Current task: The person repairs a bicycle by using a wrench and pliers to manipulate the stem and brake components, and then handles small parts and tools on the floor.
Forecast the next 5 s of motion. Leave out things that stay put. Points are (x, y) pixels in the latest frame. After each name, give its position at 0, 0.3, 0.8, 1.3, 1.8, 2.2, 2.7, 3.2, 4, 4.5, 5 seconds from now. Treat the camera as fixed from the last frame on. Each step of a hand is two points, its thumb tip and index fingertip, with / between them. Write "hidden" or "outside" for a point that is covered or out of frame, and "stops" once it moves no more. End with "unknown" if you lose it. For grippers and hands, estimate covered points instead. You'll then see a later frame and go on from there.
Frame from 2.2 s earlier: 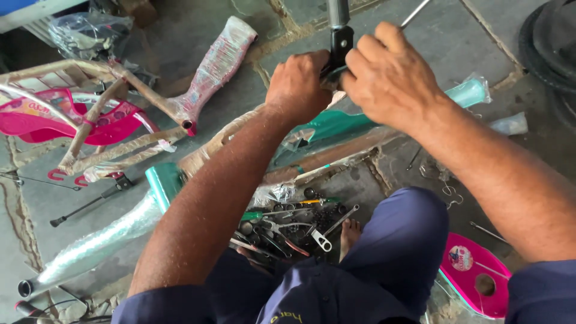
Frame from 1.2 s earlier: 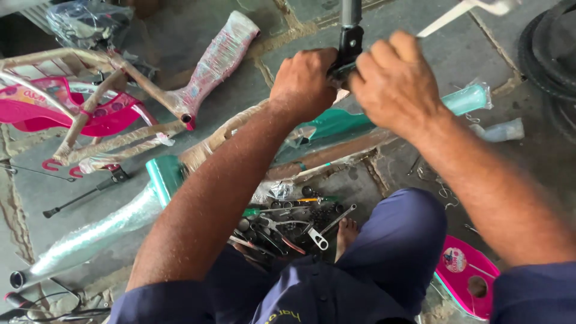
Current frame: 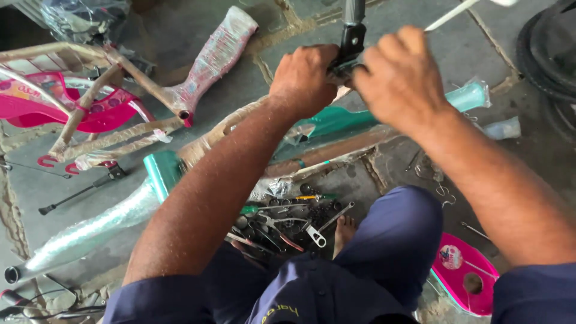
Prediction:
long offset ring wrench: (423, 32) (400, 75) (417, 49) (422, 24) (427, 29) (419, 49) (431, 38) (429, 27) (384, 73) stops
right hand: (359, 83)/(368, 82) (351, 80)/(360, 78) (351, 83)/(363, 81) (358, 79)/(368, 79) (359, 81)/(371, 79) (355, 86)/(368, 80) (361, 88)/(376, 81) (356, 82)/(367, 80) (343, 81)/(356, 77) (350, 81)/(366, 79) (348, 82)/(363, 76)

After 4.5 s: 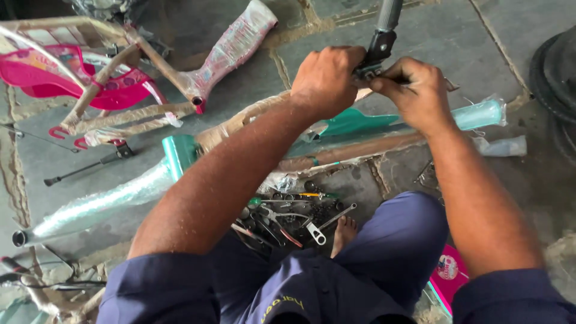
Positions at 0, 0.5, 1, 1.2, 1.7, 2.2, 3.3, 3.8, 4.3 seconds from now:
long offset ring wrench: (407, 82) (407, 81) (411, 79) (449, 35) (453, 41) (458, 39) (432, 73) (460, 63) (467, 54)
left hand: (352, 81)/(360, 65) (351, 81)/(361, 61) (352, 78)/(359, 59) (348, 81)/(357, 63) (347, 86)/(353, 62) (371, 74)/(362, 61) (366, 77)/(360, 64) (365, 83)/(359, 68) (362, 82)/(358, 73)
right hand: (368, 86)/(384, 85) (367, 86)/(381, 82) (365, 86)/(378, 78) (376, 85)/(385, 85) (382, 85)/(384, 84) (417, 73)/(449, 53) (398, 87)/(422, 76) (413, 80)/(452, 69) (401, 90)/(435, 72)

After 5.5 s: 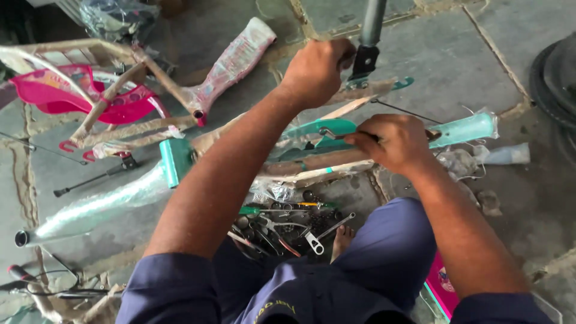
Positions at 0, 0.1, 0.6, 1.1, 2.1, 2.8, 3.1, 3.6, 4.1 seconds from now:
long offset ring wrench: (378, 137) (376, 137) (379, 136) (450, 88) (443, 71) (432, 76) (396, 102) (398, 104) (428, 79)
teal bicycle frame in wrapping: (297, 148) (296, 148) (287, 155) (284, 152) (286, 153) (284, 150) (287, 148) stops
left hand: (338, 69)/(349, 59) (340, 75)/(351, 66) (349, 92)/(354, 75) (357, 97)/(356, 69) stops
right hand: (349, 137)/(358, 134) (348, 138)/(357, 135) (351, 140)/(363, 133) (390, 104)/(415, 99) (373, 99)/(381, 99) (371, 100)/(379, 98) (362, 96)/(368, 101) (367, 101)/(370, 103) (373, 98)/(379, 96)

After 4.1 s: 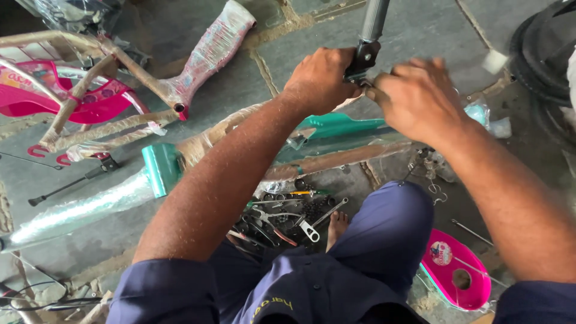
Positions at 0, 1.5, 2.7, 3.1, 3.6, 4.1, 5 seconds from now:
long offset ring wrench: (430, 72) (427, 87) (463, 58) (453, 45) (453, 51) (432, 83) (405, 94)
right hand: (374, 93)/(380, 91) (371, 90)/(380, 90) (385, 96)/(396, 97) (388, 91)/(397, 91) (376, 93)/(386, 91) (369, 92)/(381, 89) (373, 92)/(377, 94)

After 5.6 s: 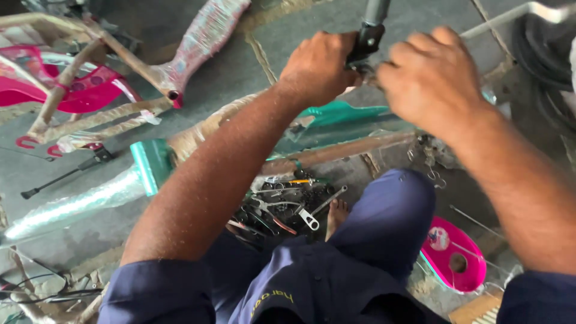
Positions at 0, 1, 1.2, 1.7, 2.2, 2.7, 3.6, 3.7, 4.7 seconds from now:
long offset ring wrench: (461, 38) (406, 82) (451, 37) (454, 65) (454, 64) (461, 53) (449, 70) (473, 45) (462, 51)
left hand: (361, 83)/(358, 49) (363, 78)/(356, 43) (363, 73)/(354, 36) (364, 81)/(357, 48) (360, 84)/(350, 54) (360, 87)/(356, 55) (362, 84)/(361, 48) stops

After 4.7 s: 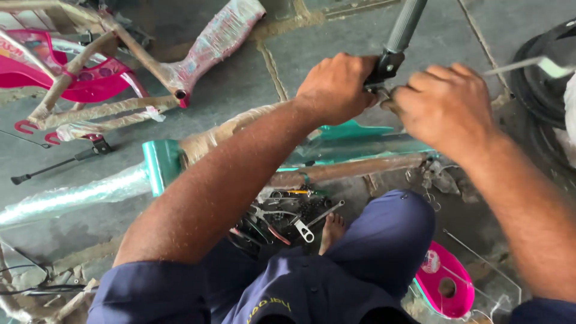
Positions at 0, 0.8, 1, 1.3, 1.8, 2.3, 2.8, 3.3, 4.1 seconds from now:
long offset ring wrench: (472, 76) (411, 101) (470, 66) (426, 101) (472, 86) (479, 81) (433, 112) (477, 89) (481, 77)
gray kickstand with black bracket: (396, 47) (397, 31) (389, 31) (386, 35) (394, 45) stops
left hand: (372, 99)/(375, 68) (365, 99)/(364, 68) (366, 98)/(365, 67) (366, 103)/(368, 71) (370, 105)/(367, 77) (370, 107)/(370, 78) (375, 107)/(373, 78) stops
right hand: (392, 108)/(402, 105) (377, 104)/(386, 101) (387, 103)/(398, 102) (378, 108)/(387, 104) (394, 112)/(403, 113) (398, 114)/(404, 115) (383, 112)/(392, 105) (399, 117)/(411, 117) (404, 112)/(416, 114)

